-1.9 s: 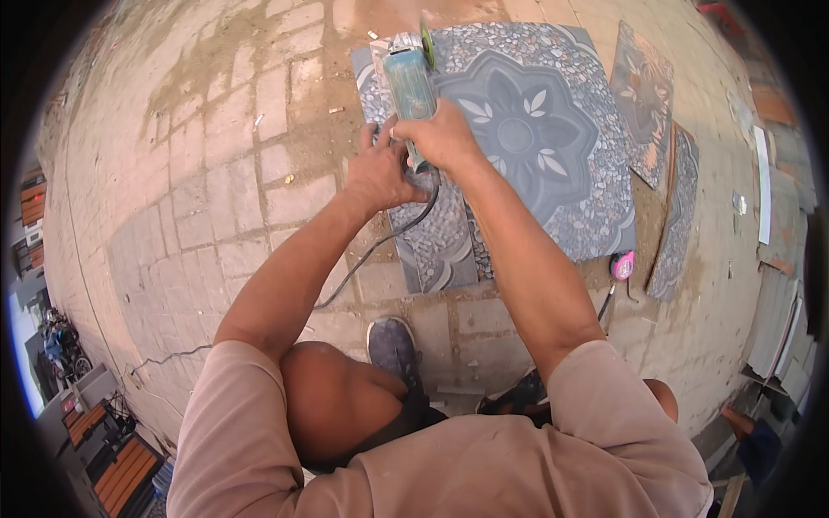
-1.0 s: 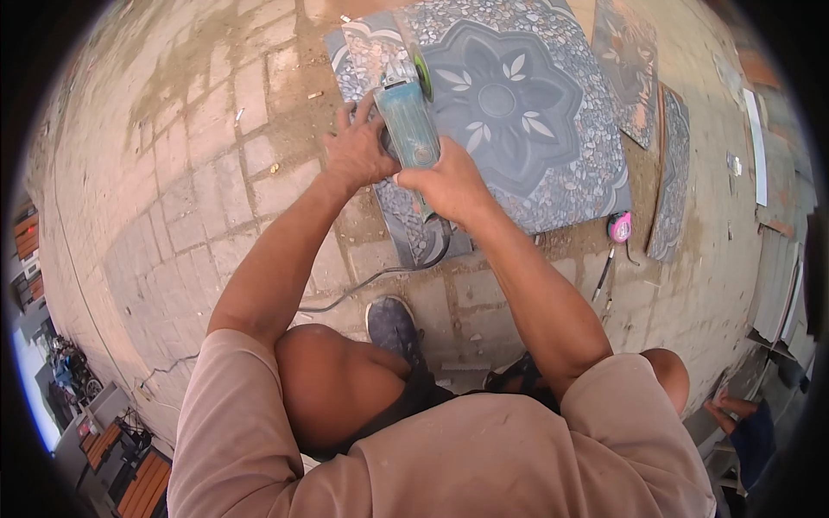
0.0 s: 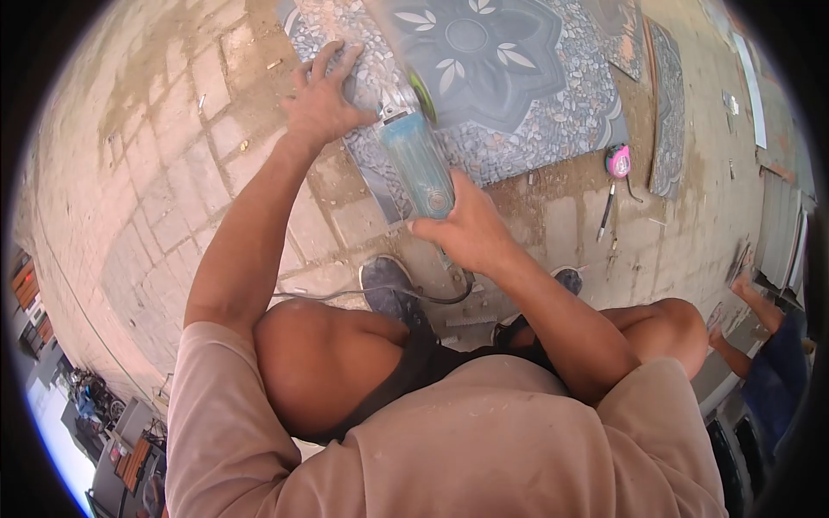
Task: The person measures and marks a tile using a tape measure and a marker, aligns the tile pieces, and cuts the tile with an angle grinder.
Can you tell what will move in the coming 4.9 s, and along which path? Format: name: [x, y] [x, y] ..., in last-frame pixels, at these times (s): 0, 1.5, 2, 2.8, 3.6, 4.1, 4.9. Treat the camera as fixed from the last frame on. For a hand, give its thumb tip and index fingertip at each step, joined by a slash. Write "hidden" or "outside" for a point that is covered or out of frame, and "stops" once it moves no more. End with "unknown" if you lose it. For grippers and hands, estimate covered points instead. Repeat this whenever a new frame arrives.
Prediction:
teal angle grinder with green disc: [417, 161] [454, 248] [514, 271] [518, 135] outside stops
narrow pebble-patterned tile strip: [369, 93] [369, 93] [382, 113] [292, 157] [286, 144] stops
left hand: [368, 117]/[362, 49] [382, 119]/[359, 51] [406, 74]/[321, 43] [315, 149]/[253, 136] [340, 132]/[330, 68] stops
right hand: [419, 222]/[437, 183] [458, 309]/[475, 269] [494, 335]/[510, 301] [492, 197]/[507, 174] [312, 24]/[330, 12] stops

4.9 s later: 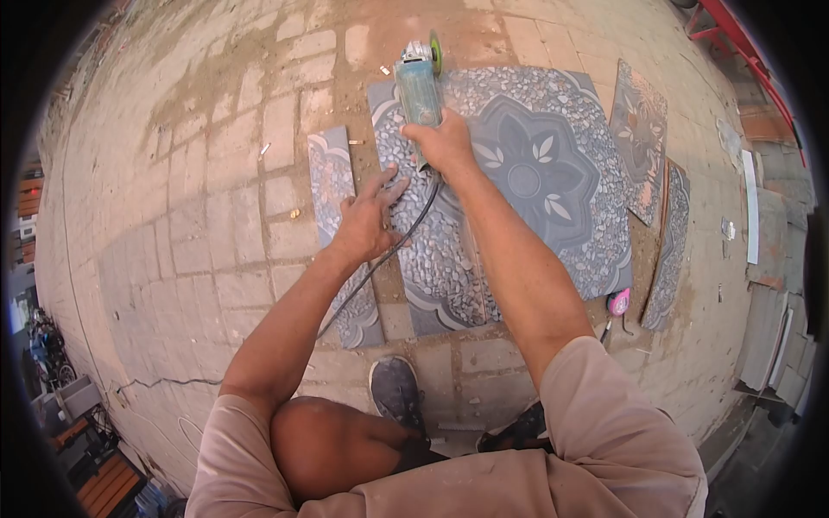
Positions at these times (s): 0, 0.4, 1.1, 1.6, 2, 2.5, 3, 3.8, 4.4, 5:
teal angle grinder with green disc: [418, 93] [418, 93] [420, 100] [420, 102] [423, 112] [426, 126] [426, 128] [431, 148] [434, 161] [437, 175]
right hand: [404, 129]/[417, 121] [405, 129]/[417, 121] [407, 137]/[422, 130] [407, 140]/[421, 132] [408, 152]/[424, 142] [413, 167]/[429, 156] [418, 167]/[429, 159] [420, 191]/[428, 180] [420, 206]/[432, 187] [427, 218]/[436, 205]

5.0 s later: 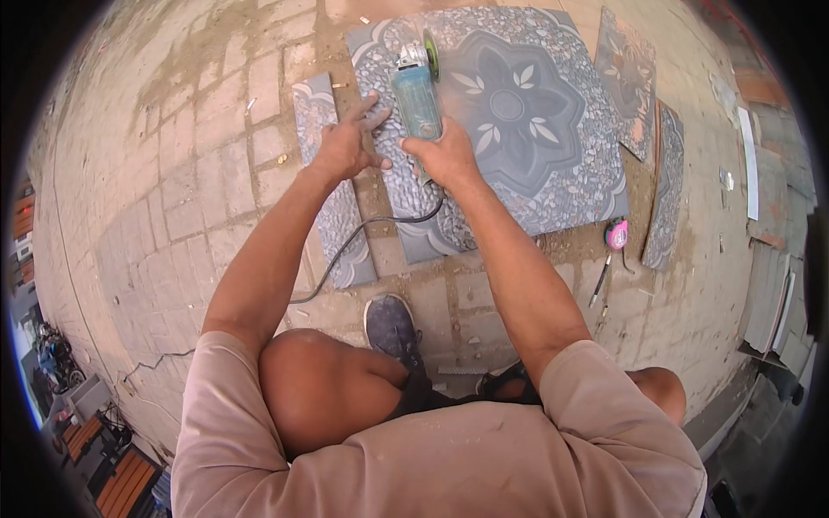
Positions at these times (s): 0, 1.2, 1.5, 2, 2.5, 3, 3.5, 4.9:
teal angle grinder with green disc: [417, 100] [423, 123] [424, 129] [427, 140] [430, 150] [434, 163] [436, 171] [443, 204]
left hand: [384, 167]/[388, 110] [394, 165]/[386, 109] [397, 164]/[385, 110] [398, 165]/[384, 111] [400, 159]/[387, 107] [398, 154]/[387, 105] [397, 152]/[388, 104] [407, 146]/[389, 107]
right hand: [410, 140]/[418, 130] [415, 167]/[426, 150] [415, 174]/[428, 156] [416, 187]/[430, 170] [421, 196]/[436, 178] [426, 210]/[440, 189] [427, 217]/[443, 197] [433, 251]/[453, 224]

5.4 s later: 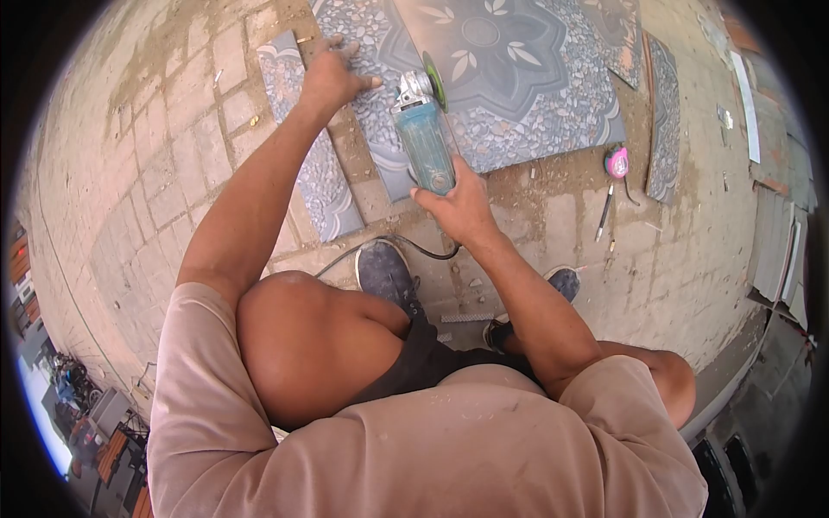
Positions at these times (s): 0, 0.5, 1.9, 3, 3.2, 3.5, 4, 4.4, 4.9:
teal angle grinder with green disc: [425, 142] [427, 151] [438, 179] [447, 197] [448, 199] [449, 205] [450, 212] stops
right hand: [418, 191]/[437, 164] [421, 200]/[440, 172] [433, 227]/[452, 194] [441, 245]/[457, 209] [441, 247]/[458, 212] [443, 251]/[460, 215] [446, 259]/[463, 224] [450, 266]/[467, 230] [444, 261]/[463, 223]

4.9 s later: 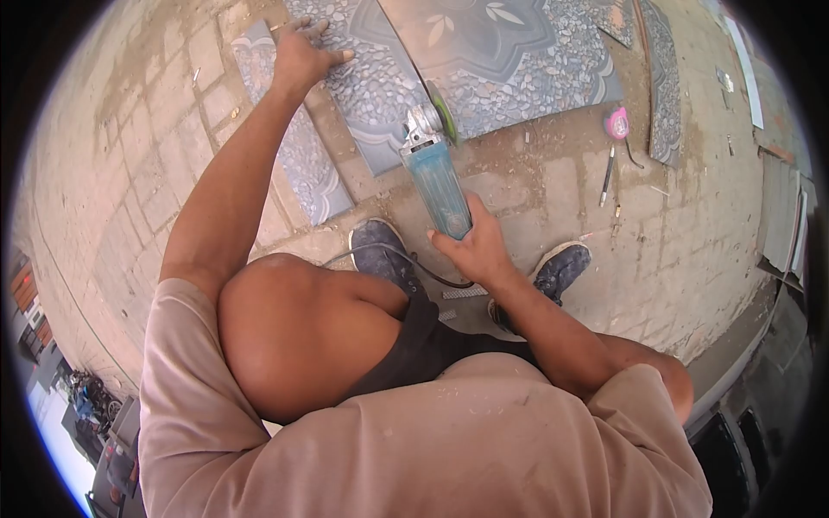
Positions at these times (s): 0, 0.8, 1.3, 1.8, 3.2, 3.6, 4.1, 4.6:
teal angle grinder with green disc: [437, 183] [435, 185] [437, 189] [438, 195] [438, 193] [519, 140] [535, 107] [554, 125]
left hand: [350, 54]/[326, 23] [350, 52]/[315, 26] [350, 51]/[318, 27] [350, 51]/[309, 26] [350, 55]/[322, 22] [441, 204]/[427, 169] [488, 238]/[480, 195] [482, 234]/[468, 203]
right hand: [435, 233]/[453, 192] [432, 233]/[450, 194] [434, 237]/[450, 197] [436, 241]/[452, 203] [437, 246]/[452, 205] [489, 212]/[495, 183] [515, 140]/[492, 134] [521, 142]/[496, 135]

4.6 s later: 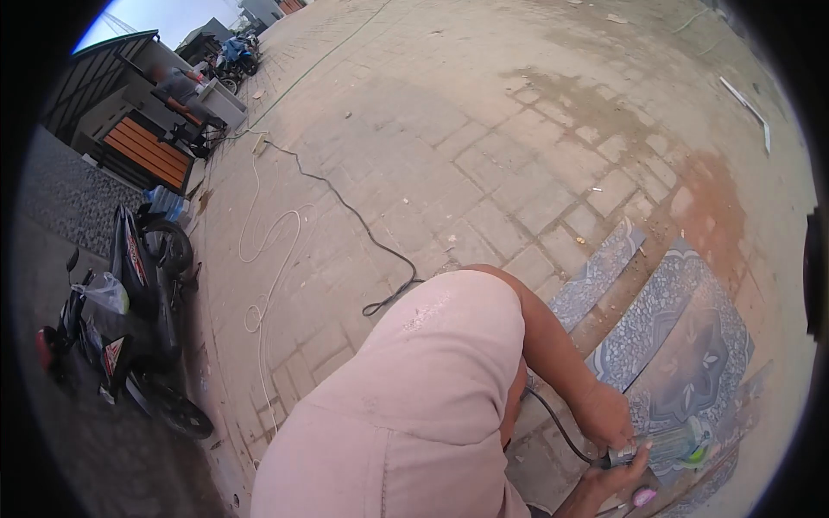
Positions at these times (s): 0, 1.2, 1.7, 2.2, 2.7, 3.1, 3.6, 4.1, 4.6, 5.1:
teal angle grinder with green disc: [663, 451] outside outside outside [598, 502] [591, 500] [593, 499] [581, 496] stops
large gray flower-patterned tile: [693, 366] [693, 366] [693, 366] [693, 366] [688, 370] [686, 401] [734, 377] [761, 314] [668, 349] [670, 342]
wide pebble-patterned tile strip: [646, 315] [696, 315] [671, 510] [668, 517] [674, 511] stops
left hand: [594, 454]/[608, 439] [699, 298]/[690, 297] [678, 500]/[674, 498] [682, 512]/[674, 511] [693, 441]/[697, 448] [702, 441]/[708, 446] [770, 390]/[784, 381] unknown
right hand: [651, 444]/[643, 433] outside outside outside [574, 492]/[583, 515] [568, 489]/[574, 513] [570, 489]/[575, 515] [731, 445]/[735, 423] [688, 435]/[679, 437] [695, 415]/[686, 421]

